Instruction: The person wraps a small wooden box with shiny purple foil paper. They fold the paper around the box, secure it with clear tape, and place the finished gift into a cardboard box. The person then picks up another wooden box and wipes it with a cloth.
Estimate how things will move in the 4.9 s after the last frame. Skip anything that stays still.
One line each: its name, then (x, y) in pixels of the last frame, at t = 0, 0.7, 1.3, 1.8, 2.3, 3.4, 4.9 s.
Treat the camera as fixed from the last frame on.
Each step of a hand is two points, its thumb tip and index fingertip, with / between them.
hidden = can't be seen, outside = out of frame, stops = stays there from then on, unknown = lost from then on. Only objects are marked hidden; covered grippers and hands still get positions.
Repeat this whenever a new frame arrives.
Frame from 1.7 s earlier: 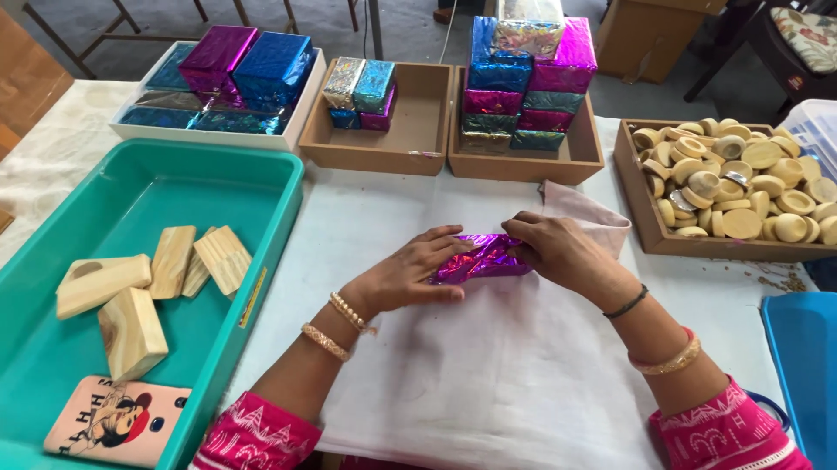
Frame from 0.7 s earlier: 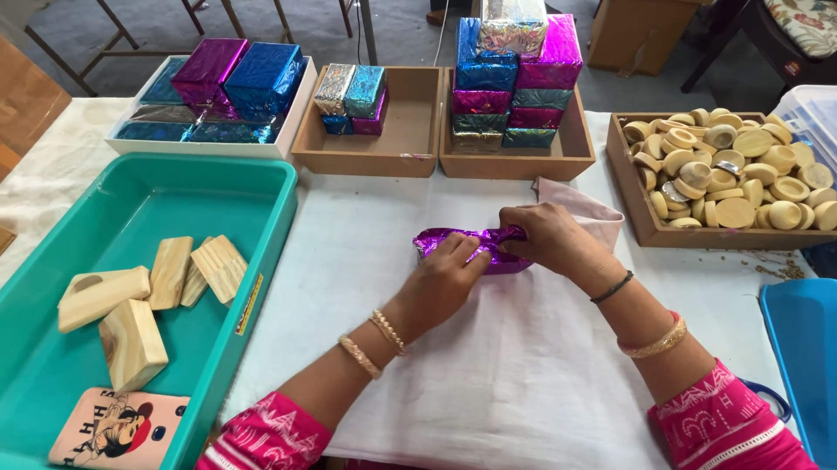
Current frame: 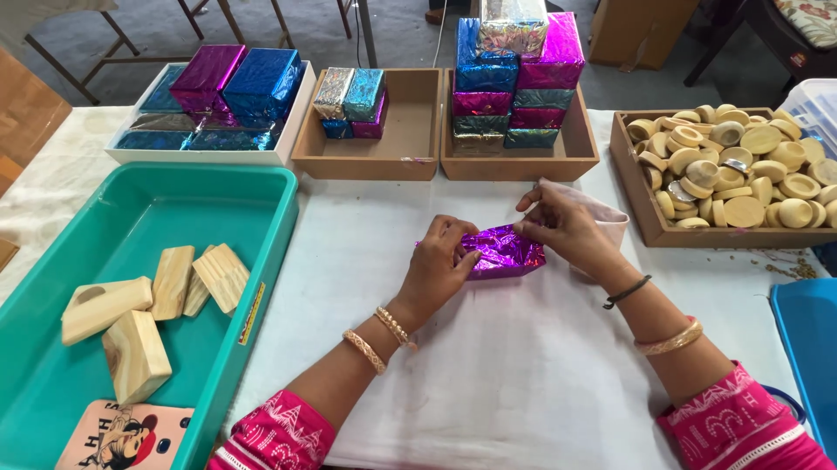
small box in purple foil: (487, 252) (485, 254) (485, 256) (483, 255) (483, 255) (467, 259) (469, 263)
left hand: (479, 255)/(476, 235) (481, 244)/(480, 236) (477, 241)/(478, 235) (479, 239)/(477, 236) (473, 251)/(485, 240) (437, 235)/(437, 224) (448, 241)/(436, 247)
right hand: (517, 232)/(523, 213) (525, 228)/(511, 225) (519, 231)/(524, 241) (518, 229)/(537, 247) (519, 229)/(534, 246) (492, 241)/(489, 227) (493, 242)/(480, 234)

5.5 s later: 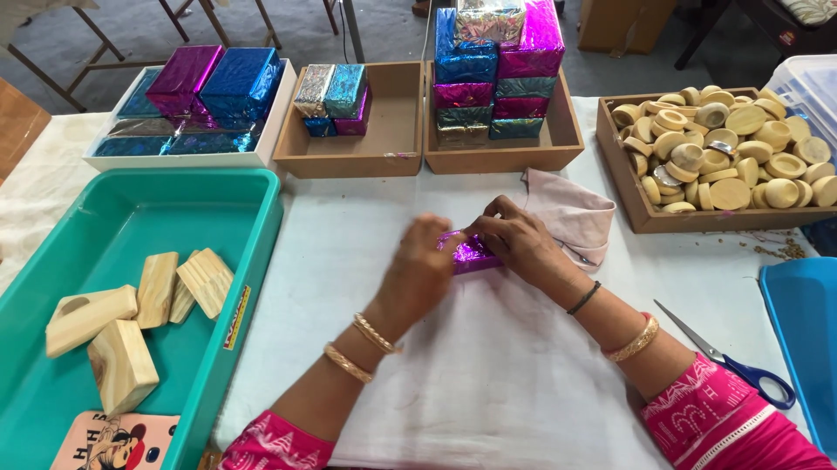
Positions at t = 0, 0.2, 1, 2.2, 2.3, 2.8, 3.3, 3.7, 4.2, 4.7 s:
left hand: (449, 252)/(458, 234) (473, 262)/(471, 232) (455, 268)/(470, 236) (449, 279)/(462, 247) (449, 279)/(462, 247) (449, 277)/(461, 248) (449, 276)/(462, 246) (445, 281)/(463, 247) (453, 279)/(467, 242) (453, 277)/(466, 242)
right hand: (483, 238)/(466, 231) (483, 238)/(472, 226) (499, 224)/(490, 223) outside outside outside outside outside (683, 327)/(690, 325) (465, 231)/(474, 226)

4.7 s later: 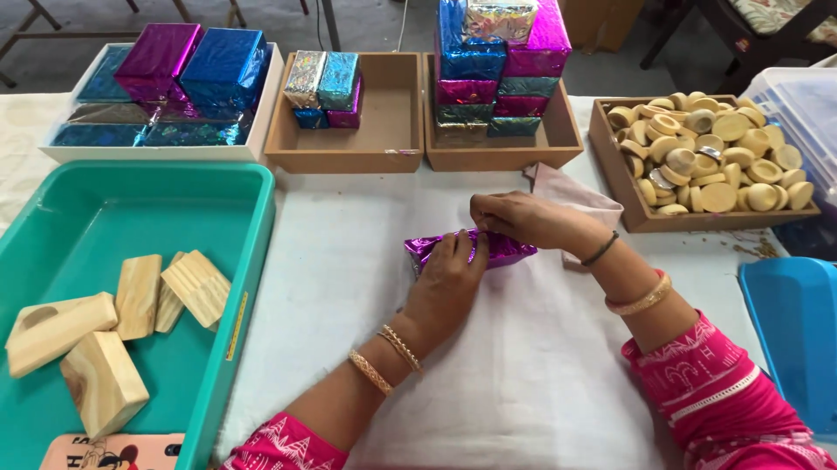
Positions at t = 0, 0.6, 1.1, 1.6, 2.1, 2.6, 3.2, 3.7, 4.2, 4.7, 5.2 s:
small box in purple foil: (473, 251) (474, 252) (474, 251) (476, 248) (478, 247) (482, 247) (493, 165) (490, 184) stops
left hand: (465, 271)/(479, 236) (465, 272)/(489, 238) (466, 270)/(484, 237) (461, 270)/(473, 232) (478, 275)/(474, 234) (481, 267)/(478, 222) (512, 180)/(479, 136) (493, 168)/(486, 148) (497, 173)/(491, 152) (495, 163)/(491, 155) (495, 159)/(495, 153)
right hand: (480, 225)/(488, 220) (473, 227)/(480, 225) (480, 231)/(478, 218) (481, 232)/(493, 221) (491, 227)/(493, 227) (509, 166)/(502, 181) (502, 165)/(505, 124) (513, 158)/(499, 140) (508, 148)/(514, 140) (516, 135)/(520, 130) (519, 146)/(518, 132)

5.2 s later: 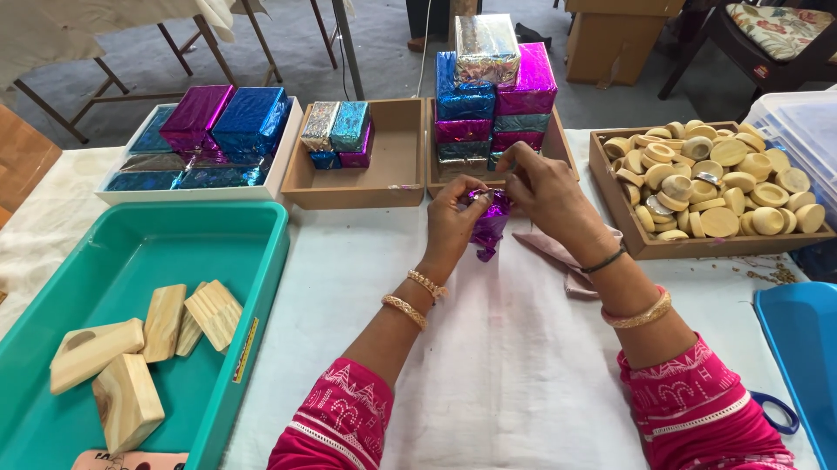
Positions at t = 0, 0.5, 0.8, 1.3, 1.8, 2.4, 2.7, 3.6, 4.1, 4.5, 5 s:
left hand: (488, 196)/(487, 190) (488, 193)/(483, 190) (484, 192)/(480, 190) (473, 211)/(457, 199) (475, 194)/(470, 191) (481, 216)/(480, 198) (480, 214)/(483, 198) (481, 208)/(488, 193) (482, 208)/(488, 193) (484, 207)/(488, 192) (479, 210)/(494, 188)
right hand: (507, 183)/(506, 170) (496, 201)/(504, 177) (491, 204)/(498, 181) (489, 202)/(483, 174) (484, 193)/(479, 178) (492, 193)/(492, 185) (493, 198)/(493, 190) (507, 198)/(505, 183) (511, 193)/(503, 176) (514, 190)/(511, 173) (502, 196)/(499, 177)

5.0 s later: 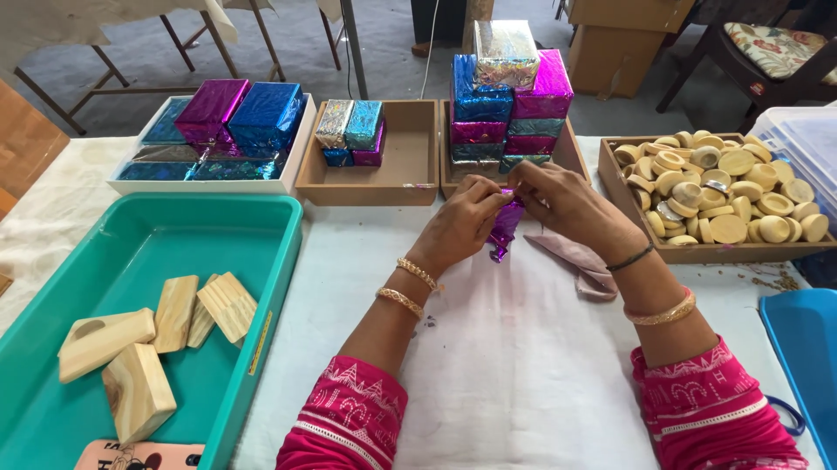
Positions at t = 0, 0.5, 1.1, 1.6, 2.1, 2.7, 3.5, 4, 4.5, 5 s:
strip of clear tape: hidden hidden hidden outside outside (724, 315) (521, 195) (504, 194) (502, 194) hidden
right hand: (520, 201)/(517, 182) (735, 256)/(758, 237) outside outside outside outside (536, 190)/(542, 191) (511, 193)/(522, 192) (503, 198)/(519, 186) (519, 200)/(518, 189)

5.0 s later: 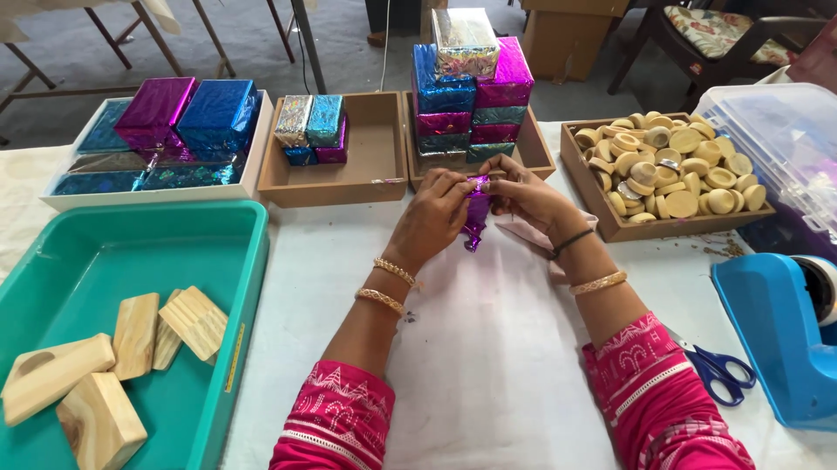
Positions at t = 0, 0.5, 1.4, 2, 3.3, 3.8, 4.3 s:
small box in purple foil: (475, 210) (470, 207) (463, 173) (457, 205) stops
left hand: (469, 200)/(476, 180) (476, 207)/(474, 172) (447, 194)/(435, 168) (465, 208)/(462, 178) (470, 202)/(467, 180) (469, 197)/(465, 175) (467, 209)/(463, 172)
right hand: (486, 183)/(484, 172) (484, 184)/(481, 175) (471, 189)/(472, 160) (478, 189)/(474, 158) (470, 182)/(471, 158) (469, 202)/(480, 179) (466, 199)/(485, 185)

